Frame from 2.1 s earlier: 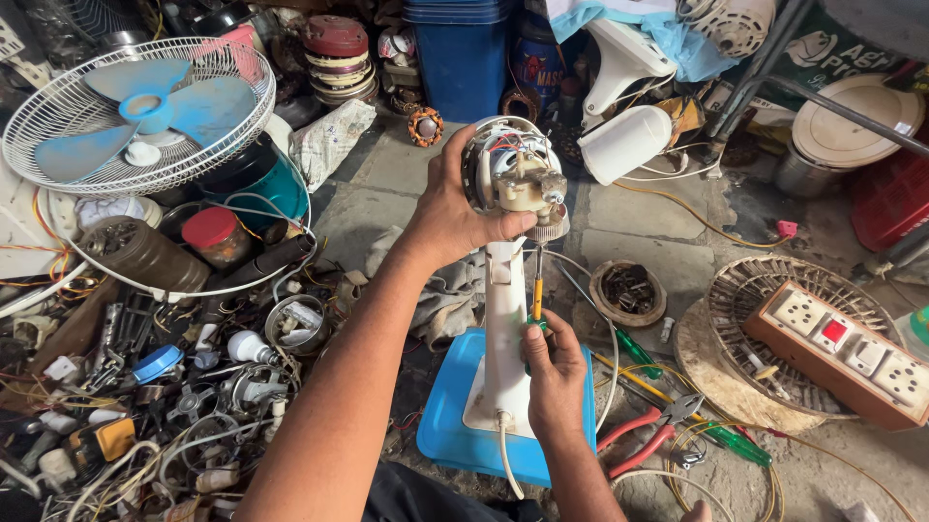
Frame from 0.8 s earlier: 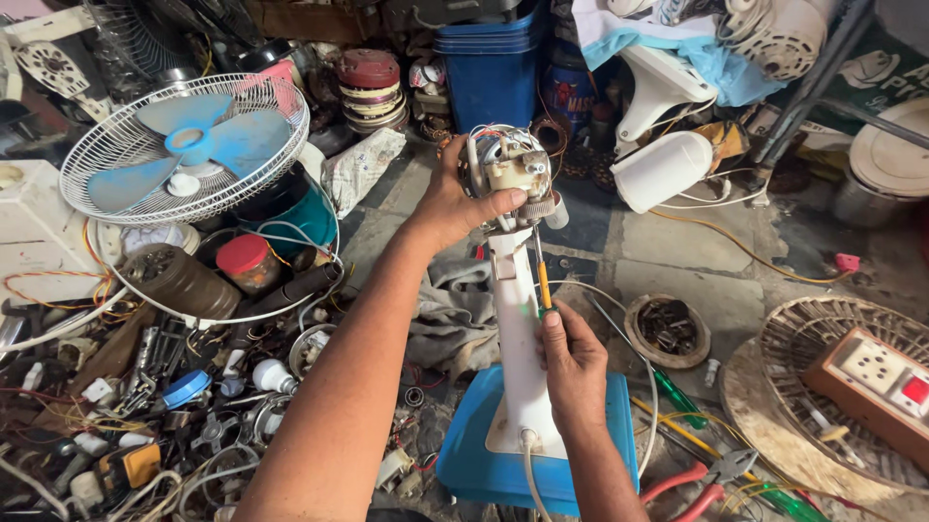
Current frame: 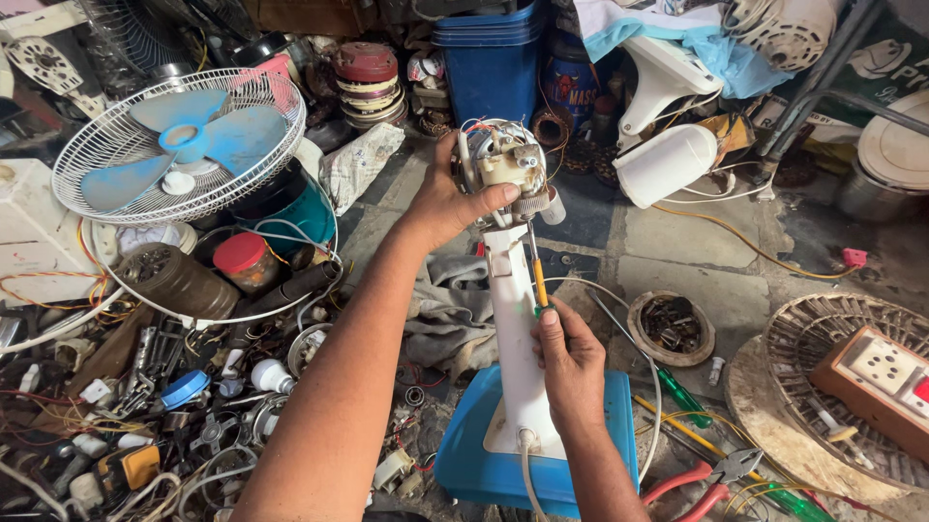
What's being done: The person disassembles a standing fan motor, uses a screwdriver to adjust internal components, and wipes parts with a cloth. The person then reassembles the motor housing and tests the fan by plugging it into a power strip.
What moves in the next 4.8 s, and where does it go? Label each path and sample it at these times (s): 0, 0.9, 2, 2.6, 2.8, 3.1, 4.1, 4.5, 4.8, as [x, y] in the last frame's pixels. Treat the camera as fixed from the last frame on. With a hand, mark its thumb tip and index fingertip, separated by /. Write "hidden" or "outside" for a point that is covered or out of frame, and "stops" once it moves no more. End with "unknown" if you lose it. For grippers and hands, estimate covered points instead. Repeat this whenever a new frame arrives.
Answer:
white standing fan with exposed motor: [505, 207] [526, 220] [546, 236] [562, 257] [569, 269] [574, 275] [582, 302] [591, 314] [590, 334]
green-handled screwdriver with yellow shaft: [541, 294] [575, 318] [594, 329] [604, 366] [596, 380] [608, 406] [571, 466] [567, 477] [577, 490]
left hand: [510, 195]/[466, 129] [541, 223]/[476, 137] [569, 256]/[490, 156] [587, 285]/[503, 175] [593, 310]/[508, 192] [597, 321]/[516, 200] [603, 348]/[521, 224] [614, 380]/[531, 251] [619, 409]/[532, 280]
right hand: [547, 316]/[540, 301] [568, 335]/[582, 329] [583, 327]/[596, 329] [599, 335]/[586, 326] [589, 347]/[603, 348] [601, 349]/[603, 346] [633, 353]/[615, 360] [639, 371]/[614, 379] [647, 400]/[632, 399]

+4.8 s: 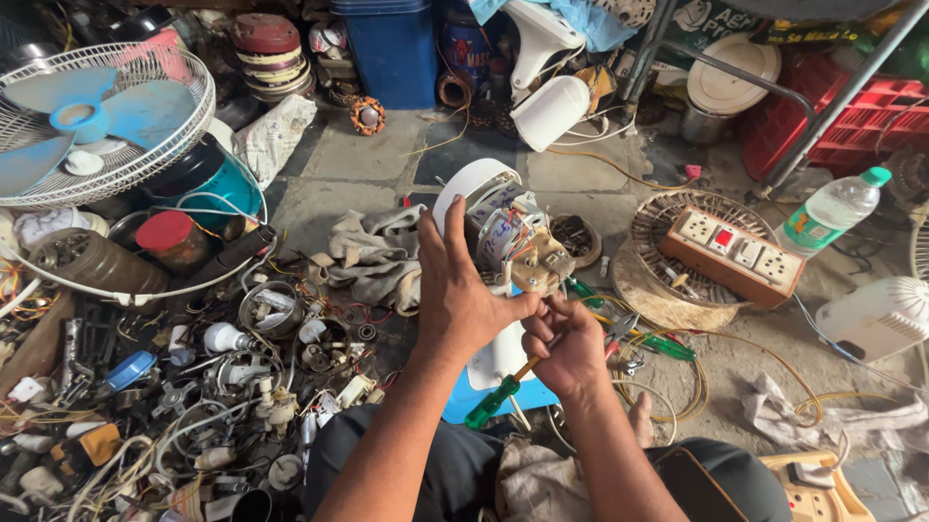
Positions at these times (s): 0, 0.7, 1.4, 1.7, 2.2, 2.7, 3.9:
green-handled screwdriver with yellow shaft: [515, 378] [531, 381] [564, 392] [520, 473] [520, 501] [529, 490] [591, 363]
left hand: [535, 296]/[453, 198] [528, 303]/[445, 204] [521, 317]/[440, 234] [481, 373]/[503, 373] [508, 386]/[516, 386] [499, 366]/[509, 374] [521, 294]/[493, 276]
right hand: [559, 298]/[547, 299] [540, 294]/[528, 301] [598, 306]/[584, 308] [517, 385]/[508, 384] [501, 417]/[490, 404] [524, 432]/[518, 424] [572, 301]/[575, 278]

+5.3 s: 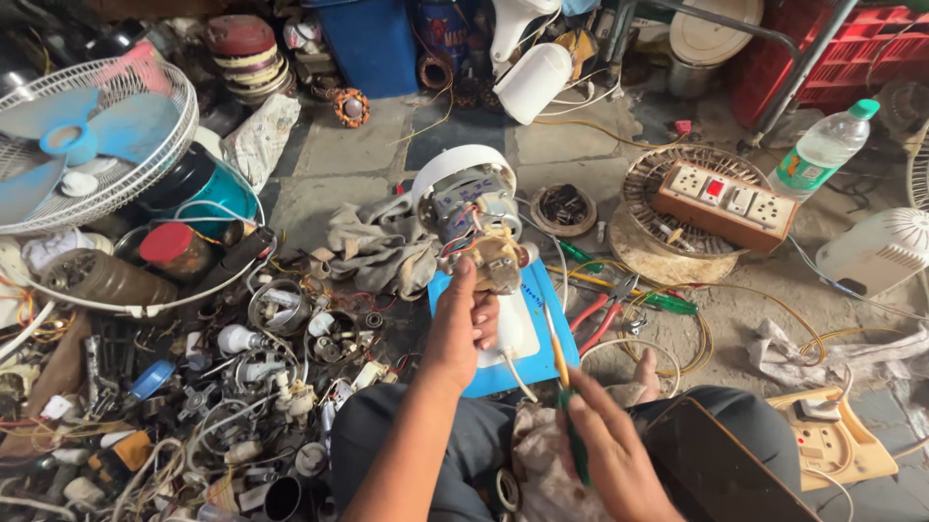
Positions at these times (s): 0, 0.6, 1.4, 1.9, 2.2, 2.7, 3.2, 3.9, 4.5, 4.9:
white standing fan with exposed motor: [475, 232] [469, 231] [470, 227] [471, 227] [469, 225] [492, 231] [492, 231] [474, 227] [456, 225] [458, 225]
green-handled screwdriver with yellow shaft: [563, 380] [533, 334] [547, 326] [544, 325] [552, 324] [592, 325] [600, 326] [556, 320] [538, 319] [568, 296]
left hand: [460, 259]/[493, 290] [447, 262]/[489, 291] [461, 256]/[496, 291] [459, 255]/[512, 268] [466, 279]/[486, 298] [480, 325]/[485, 319] [457, 317]/[463, 302] [437, 253]/[514, 244] [412, 263]/[491, 246] [436, 259]/[494, 243]
right hand: [570, 407]/[561, 377] [540, 353]/[530, 318] [544, 350]/[545, 301] [538, 345]/[543, 296] [547, 346]/[548, 299] [587, 350]/[588, 294] [599, 354]/[599, 298] [550, 340]/[555, 289] [536, 343]/[534, 295] [575, 315]/[576, 280]

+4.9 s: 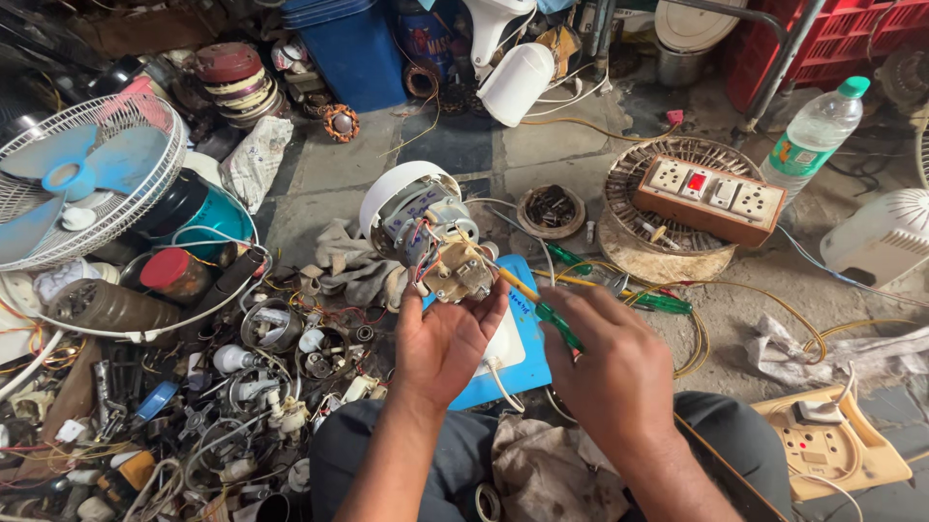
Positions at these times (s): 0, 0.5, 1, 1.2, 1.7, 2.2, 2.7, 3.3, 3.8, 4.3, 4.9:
white standing fan with exposed motor: [433, 236] [432, 234] [442, 232] [447, 231] [448, 229] [451, 228] [455, 227] [466, 226] [471, 227] [472, 234] [488, 222]
green-handled screwdriver with yellow shaft: [540, 304] [538, 304] [576, 317] [551, 323] [548, 312] [542, 314] [542, 305] [553, 304] [573, 304] [555, 298] [578, 262]
left hand: [414, 271]/[473, 251] [416, 268]/[472, 250] [424, 267]/[490, 258] [431, 263]/[490, 251] [438, 264]/[491, 251] [438, 263]/[491, 249] [447, 262]/[497, 250] [458, 257]/[506, 244] [461, 256]/[515, 246] [467, 274]/[497, 271] [492, 237]/[479, 172]
right hand: [548, 324]/[547, 287] [571, 339]/[586, 309] [599, 367]/[620, 338] [580, 375]/[601, 347] [571, 358]/[590, 334] [572, 362]/[585, 331] [569, 357]/[591, 330] [584, 356]/[598, 328] [610, 353]/[656, 323] [504, 298]/[534, 240] [536, 255]/[557, 206]

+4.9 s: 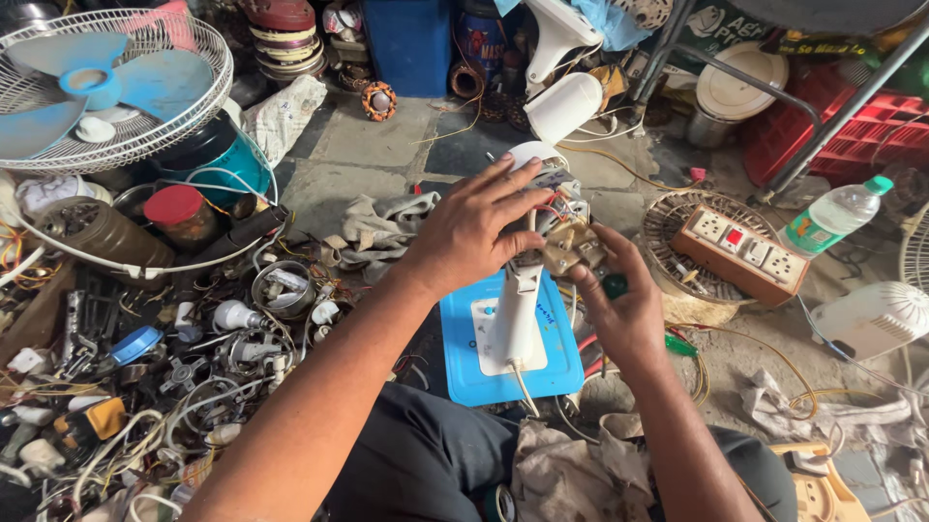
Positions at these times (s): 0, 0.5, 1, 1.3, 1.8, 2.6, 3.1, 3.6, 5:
white standing fan with exposed motor: [540, 232] [555, 220] [573, 218] [583, 226] [579, 232] [601, 231] [598, 225] [606, 226] [607, 225]
green-handled screwdriver with yellow shaft: [613, 287] [632, 281] [660, 274] [651, 320] [643, 329] [683, 349] [788, 390] [743, 366] [742, 385]
left hand: [544, 247]/[549, 183] [547, 263]/[570, 171] [575, 264]/[566, 210] [583, 274]/[563, 255] [587, 280]/[563, 268] [623, 283]/[598, 269] [618, 283]/[594, 261] [625, 292]/[598, 271] [631, 291]/[605, 276]
right hand: [575, 272]/[602, 231] [597, 264]/[616, 231] [629, 253]/[642, 220] [637, 269]/[653, 233] [633, 279]/[654, 245] [685, 284]/[709, 239] [860, 405]/[813, 379] [764, 392]/[761, 355] [755, 395]/[752, 366]

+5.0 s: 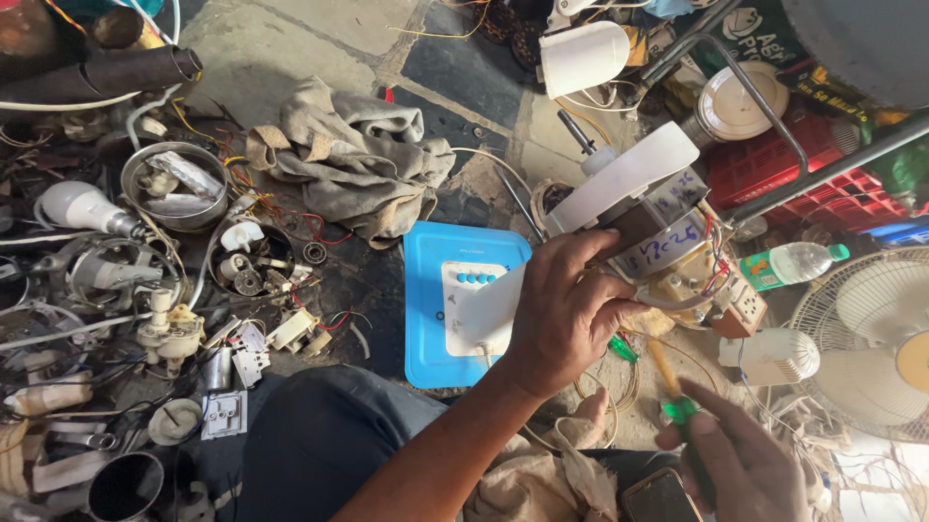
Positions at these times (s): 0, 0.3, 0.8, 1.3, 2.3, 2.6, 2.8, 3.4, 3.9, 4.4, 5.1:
white standing fan with exposed motor: [642, 232] [638, 233] [605, 224] [575, 201] [606, 193] [611, 194] [610, 231] [620, 205] [624, 204] [628, 216] [617, 220]
green-handled screwdriver with yellow shaft: [676, 403] [679, 406] [661, 382] [631, 343] [668, 331] [676, 330] [679, 327] [682, 341] [683, 341] [677, 334] [675, 355]
left hand: [641, 309]/[623, 289] [636, 311]/[622, 287] [609, 287]/[590, 270] [571, 250]/[554, 242] [610, 253]/[594, 244] [614, 252]/[590, 242] [610, 250]/[585, 244] [624, 274]/[599, 269] [628, 271]/[606, 262] [609, 264]/[662, 160] [607, 294]/[641, 191]
right hand: [690, 418]/[686, 386] [682, 434]/[699, 406] [661, 410]/[677, 381] [643, 379]/[654, 342] [685, 367]/[689, 331] [691, 368]/[696, 328] [696, 350]/[689, 326] [692, 360]/[684, 361] [694, 348]/[678, 349] [682, 345]/[666, 355] [698, 350]/[668, 343]

